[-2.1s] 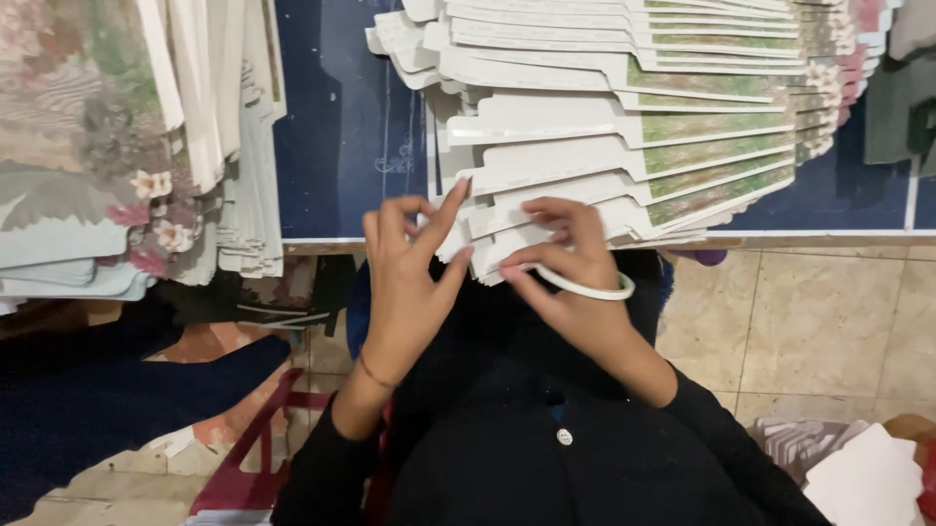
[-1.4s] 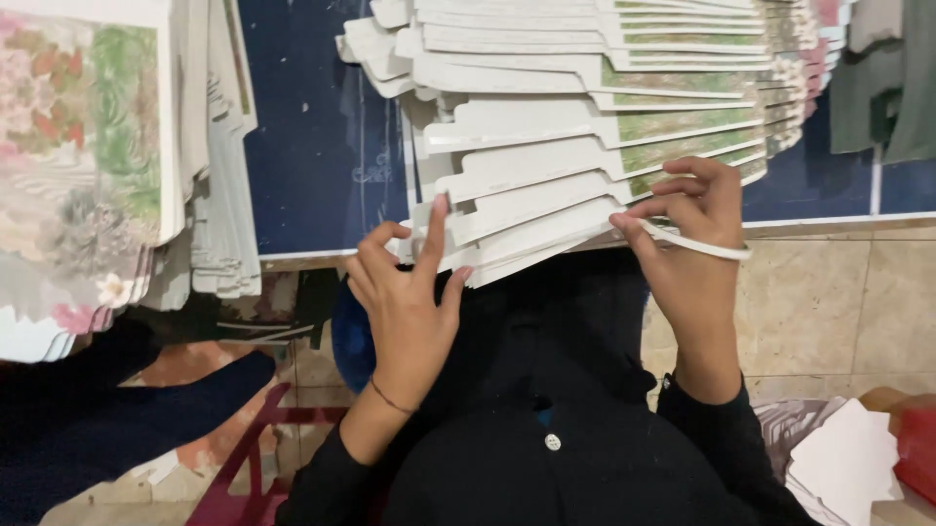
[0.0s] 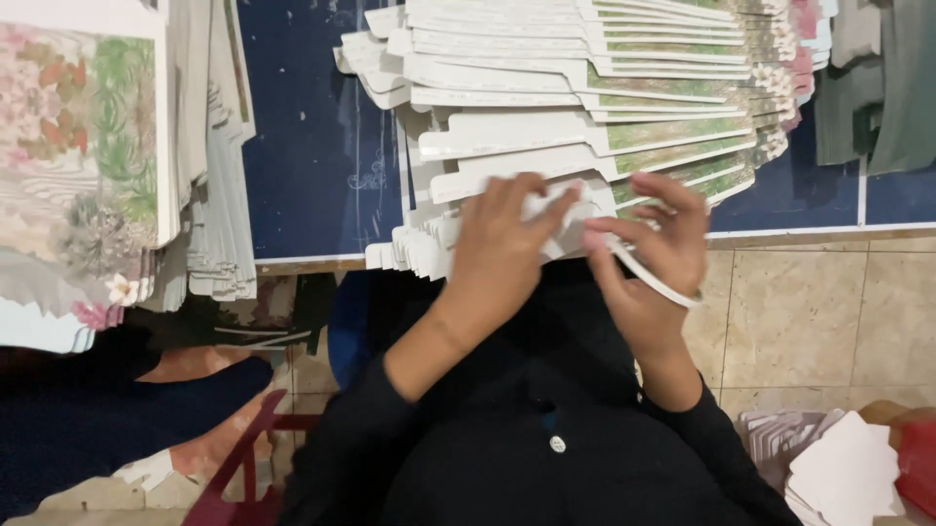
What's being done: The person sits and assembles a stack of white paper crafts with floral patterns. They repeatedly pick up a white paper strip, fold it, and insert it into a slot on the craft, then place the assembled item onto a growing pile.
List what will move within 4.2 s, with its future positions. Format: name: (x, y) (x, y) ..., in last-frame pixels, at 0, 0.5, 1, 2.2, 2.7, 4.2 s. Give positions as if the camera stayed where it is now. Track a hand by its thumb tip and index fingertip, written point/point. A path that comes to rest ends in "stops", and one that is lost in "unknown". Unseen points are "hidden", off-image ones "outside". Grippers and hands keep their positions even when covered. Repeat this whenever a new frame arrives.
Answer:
thin white tape roll: (651, 275) (540, 291) (680, 247) (653, 251) (576, 292) (656, 271)
left hand: (541, 225)/(573, 197) (444, 274)/(438, 210) (460, 274)/(440, 214) (551, 214)/(577, 187) (446, 258)/(450, 193) (498, 278)/(461, 206)
right hand: (584, 228)/(591, 220) (463, 278)/(470, 277) (596, 221)/(618, 219) (588, 199)/(592, 198) (496, 268)/(504, 264) (571, 235)/(586, 239)

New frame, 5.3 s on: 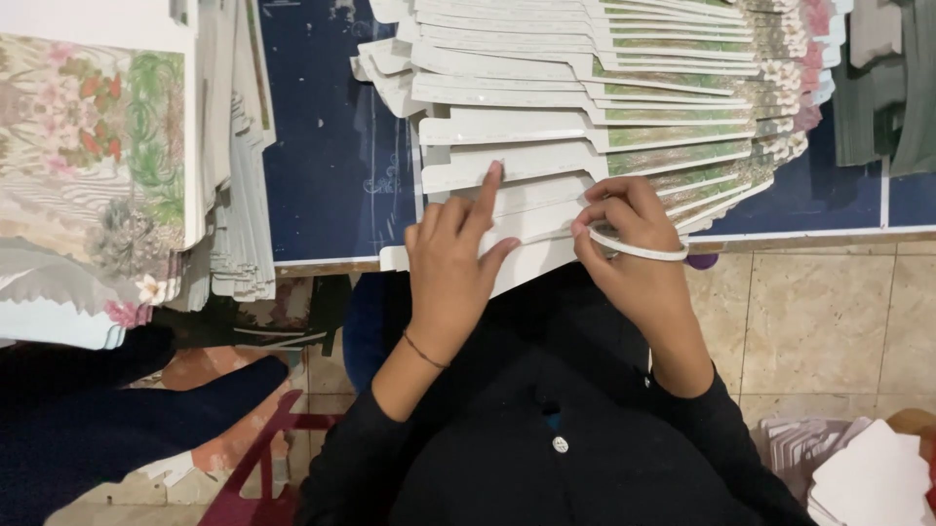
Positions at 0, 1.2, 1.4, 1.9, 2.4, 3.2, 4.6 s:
thin white tape roll: (639, 245) (658, 224) (652, 226) (652, 258) (664, 304) (486, 351) (413, 350)
left hand: (515, 243)/(496, 171) (513, 239)/(492, 173) (512, 245)/(532, 213) (567, 243)/(584, 219) (530, 271)/(561, 212) (456, 348)/(447, 283) (406, 384)/(406, 312)
right hand: (578, 220)/(585, 227) (591, 216)/(605, 212) (588, 219)/(603, 218) (592, 226)/(593, 227) (608, 323)/(570, 315) (518, 371)/(498, 357) (469, 368)/(448, 332)

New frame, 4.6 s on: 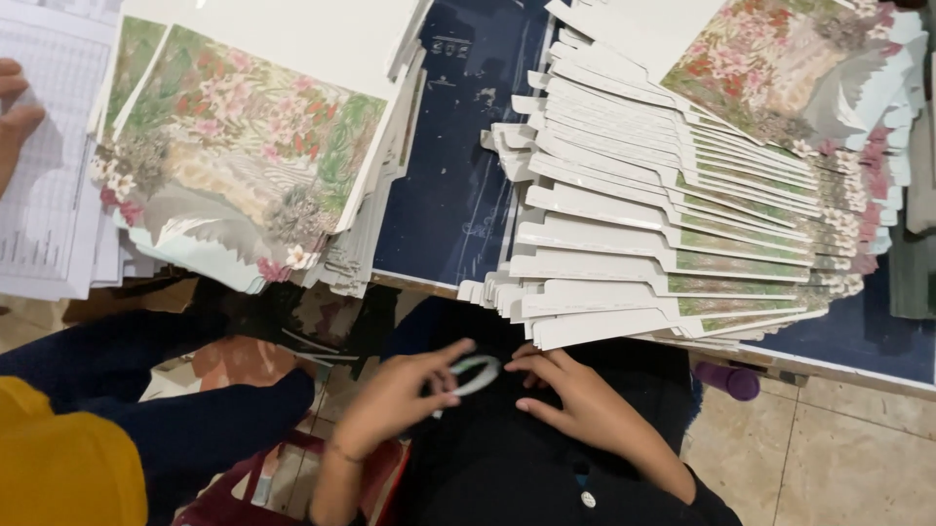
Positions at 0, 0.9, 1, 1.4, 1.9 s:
left hand: (456, 405)/(473, 339) (345, 378)/(332, 330) (372, 380)/(361, 335) (477, 392)/(501, 331) (620, 275)/(667, 223)
right hand: (519, 404)/(506, 367) (529, 404)/(520, 378) (532, 404)/(522, 377) (544, 401)/(535, 374) (656, 375)/(641, 347)

